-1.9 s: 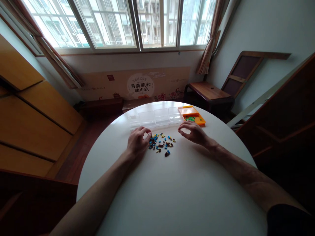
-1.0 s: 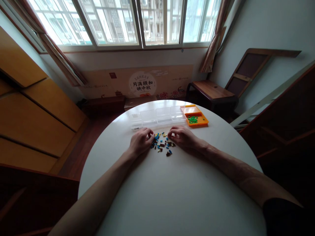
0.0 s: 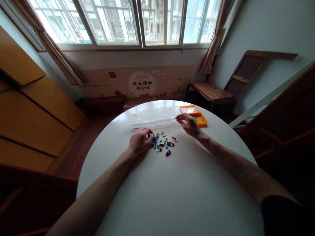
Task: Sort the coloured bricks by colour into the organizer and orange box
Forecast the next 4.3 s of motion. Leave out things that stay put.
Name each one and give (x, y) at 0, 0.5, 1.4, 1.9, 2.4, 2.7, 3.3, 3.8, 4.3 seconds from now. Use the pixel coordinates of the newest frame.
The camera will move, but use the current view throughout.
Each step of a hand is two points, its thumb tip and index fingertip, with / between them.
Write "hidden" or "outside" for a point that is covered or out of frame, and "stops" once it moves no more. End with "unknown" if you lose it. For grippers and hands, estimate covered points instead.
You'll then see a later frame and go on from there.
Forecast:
small blue brick: (169, 152) (169, 152) (168, 149) (178, 116) (173, 117) stops
small blue brick: hidden hidden hidden hidden hidden (158, 138) (162, 135) (174, 119) hidden
left hand: (153, 134)/(152, 136) (155, 136)/(154, 137) (157, 139)/(156, 139) (158, 139)/(156, 140) (157, 139)/(157, 139) (158, 138)/(157, 138) (164, 137)/(163, 137) (157, 131)/(156, 133) (153, 135)/(154, 135)
right hand: (178, 120)/(176, 119) (171, 127)/(169, 127) (170, 149)/(170, 150) (178, 116)/(180, 117) (179, 117)/(179, 117) (171, 126)/(170, 127) (164, 139)/(163, 137) (176, 118)/(176, 120) (178, 120)/(176, 119)

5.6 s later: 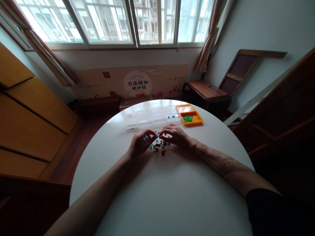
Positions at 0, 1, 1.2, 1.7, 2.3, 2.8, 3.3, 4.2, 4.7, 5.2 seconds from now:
small blue brick: hidden hidden hidden hidden hidden hidden (146, 135) (158, 135) (174, 116) hidden
left hand: (157, 137)/(155, 137) (143, 137)/(143, 136) (144, 139)/(144, 137) (146, 139)/(146, 138) (146, 137)/(145, 138) (144, 138)/(144, 138) (145, 135)/(145, 136) (158, 137)/(158, 137) (155, 134)/(154, 135) (157, 137)/(157, 137)
right hand: (160, 138)/(160, 138) (173, 121)/(172, 120) (173, 122)/(172, 121) (172, 123)/(171, 122) (171, 123)/(170, 123) (171, 124)/(170, 123) (171, 124)/(169, 124) (160, 137)/(159, 136) (175, 115)/(175, 116) (160, 139)/(158, 136)

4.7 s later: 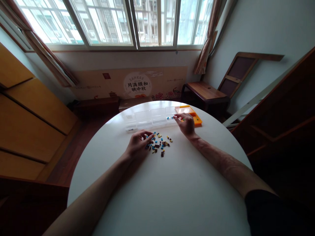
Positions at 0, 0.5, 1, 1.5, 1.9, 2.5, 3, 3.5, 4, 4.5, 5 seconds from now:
small blue brick: hidden (157, 135) (158, 136) (173, 118) hidden hidden hidden hidden hidden hidden hidden
small blue brick: hidden hidden hidden hidden hidden (147, 137) (155, 136) (157, 137) (173, 117) hidden hidden
small blue brick: hidden hidden hidden hidden hidden hidden hidden hidden hidden (149, 135) (157, 137)
left hand: (154, 135)/(153, 135) (156, 138)/(157, 137) (157, 138)/(158, 138) (150, 133)/(151, 135) (145, 138)/(148, 137) (148, 137)/(147, 137) (155, 137)/(154, 137) (158, 139)/(157, 139) (145, 138)/(146, 137) (149, 136)/(148, 137) (157, 139)/(156, 139)
right hand: (174, 116)/(174, 117) (159, 140)/(158, 137) (159, 138)/(159, 138) (174, 118)/(173, 118) (171, 123)/(169, 123) (170, 125)/(168, 125) (159, 139)/(158, 136) (159, 140)/(158, 138) (173, 117)/(173, 116) (166, 128)/(164, 127) (159, 139)/(159, 138)

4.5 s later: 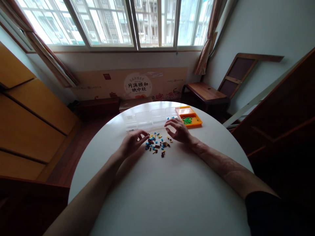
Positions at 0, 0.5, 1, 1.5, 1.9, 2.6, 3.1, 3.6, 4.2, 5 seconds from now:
small blue brick: (149, 136) (157, 138) (164, 126) hidden hidden hidden hidden hidden hidden hidden
small blue brick: hidden hidden hidden hidden (148, 142) (150, 138) (157, 138) (158, 137) (174, 119) hidden
left hand: (149, 137)/(148, 138) (157, 140)/(157, 140) (151, 137)/(151, 139) (147, 144)/(147, 143) (150, 143)/(148, 144) (152, 139)/(151, 138) (156, 142)/(156, 140) (157, 142)/(157, 140) (147, 137)/(147, 138) (148, 143)/(147, 144)
right hand: (166, 128)/(164, 128) (160, 140)/(159, 138) (166, 127)/(165, 128) (170, 124)/(169, 123) (170, 126)/(168, 125) (162, 137)/(160, 135) (160, 142)/(158, 139) (160, 141)/(159, 139) (175, 119)/(175, 119) (171, 124)/(171, 125)

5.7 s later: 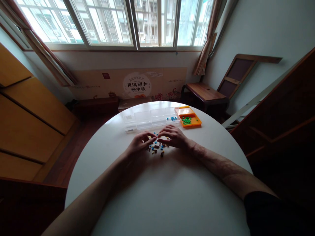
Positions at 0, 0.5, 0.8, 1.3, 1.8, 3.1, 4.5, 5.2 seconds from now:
small blue brick: (157, 138) (161, 131) (172, 118) hidden hidden hidden hidden hidden
small blue brick: hidden hidden hidden hidden hidden (150, 139) (173, 118) hidden
small blue brick: hidden hidden hidden hidden hidden hidden (148, 147) (149, 137)
left hand: (158, 139)/(156, 139) (156, 137)/(155, 139) (150, 135)/(150, 137) (149, 139)/(149, 140) (146, 139)/(148, 139) (150, 141)/(151, 140) (147, 147)/(146, 148) (151, 139)/(149, 139)
right hand: (158, 141)/(158, 139) (162, 132)/(161, 133) (173, 118)/(173, 118) (171, 122)/(170, 122) (172, 123)/(171, 123) (167, 130)/(165, 130) (174, 117)/(175, 115) (162, 135)/(161, 134)

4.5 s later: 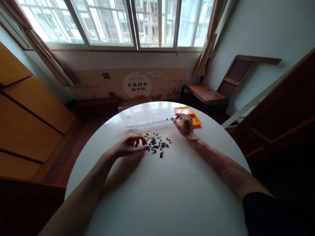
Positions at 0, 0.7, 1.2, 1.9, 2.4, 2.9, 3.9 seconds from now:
small blue brick: (147, 147) (149, 137) (157, 139) (172, 119) hidden hidden hidden
small blue brick: hidden hidden hidden hidden (148, 144) (150, 136) (171, 118)
left hand: (147, 147)/(146, 147) (150, 139)/(149, 139) (157, 140)/(154, 140) (146, 143)/(146, 142) (148, 147)/(148, 147) (151, 136)/(151, 137) (150, 144)/(149, 144)
right hand: (174, 118)/(175, 115) (162, 135)/(161, 134) (158, 141)/(159, 141) (173, 119)/(173, 120) (171, 123)/(170, 124) (161, 136)/(161, 136) (171, 119)/(171, 120)

